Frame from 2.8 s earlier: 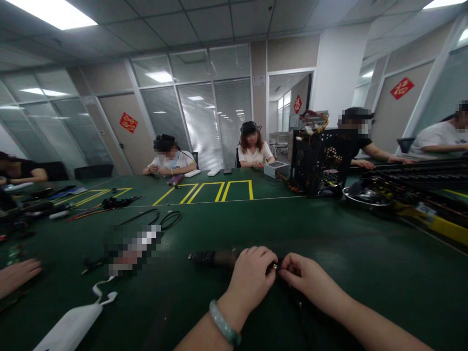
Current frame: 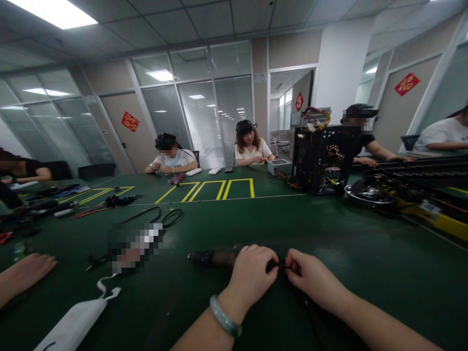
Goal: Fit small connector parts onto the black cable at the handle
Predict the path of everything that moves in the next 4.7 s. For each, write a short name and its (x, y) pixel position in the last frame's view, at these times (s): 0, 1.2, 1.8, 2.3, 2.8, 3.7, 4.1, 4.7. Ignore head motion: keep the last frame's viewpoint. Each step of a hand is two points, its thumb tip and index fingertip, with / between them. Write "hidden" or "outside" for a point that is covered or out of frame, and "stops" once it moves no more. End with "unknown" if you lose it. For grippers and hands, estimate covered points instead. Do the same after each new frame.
left hand: (277, 268)/(278, 264) (277, 269)/(279, 267) (278, 268)/(278, 264) (278, 270)/(277, 265) (274, 274)/(271, 253) (275, 274)/(278, 264) (278, 275)/(277, 270) (277, 274)/(278, 270)

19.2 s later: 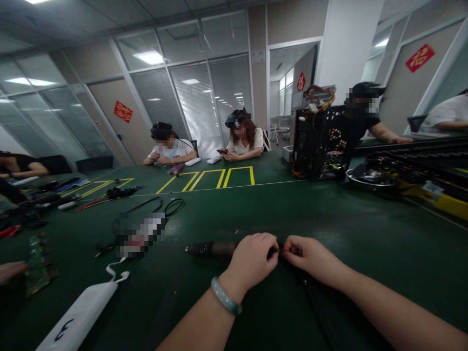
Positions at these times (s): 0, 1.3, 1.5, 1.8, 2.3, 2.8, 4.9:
left hand: (276, 255)/(278, 251) (278, 256)/(280, 251) (276, 255)/(280, 252) (276, 255)/(280, 252) (276, 257)/(281, 243) (275, 249)/(282, 231) (281, 265)/(288, 251)
right hand: (285, 254)/(287, 257) (285, 253)/(286, 257) (281, 251)/(285, 256) (282, 252)/(285, 256) (284, 251)/(281, 253) (280, 248)/(280, 246) unknown

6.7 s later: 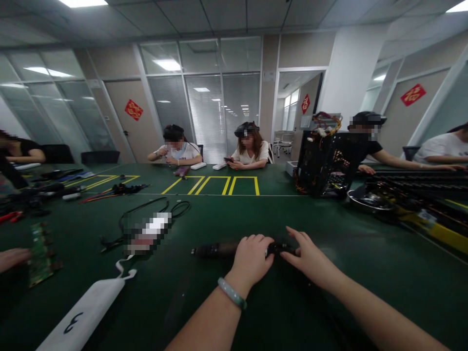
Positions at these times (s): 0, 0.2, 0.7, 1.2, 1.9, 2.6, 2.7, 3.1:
black cable with metal ring terminal: hidden hidden (289, 274) (288, 254) (292, 258) stops
left hand: (274, 254)/(274, 243) (274, 254)/(274, 244) (276, 256)/(276, 249) (277, 258)/(278, 251) stops
right hand: (285, 252)/(287, 227) (293, 260)/(293, 236) (296, 270)/(293, 272) (291, 255)/(290, 257) (295, 261)/(294, 261) (292, 261)/(290, 262) stops

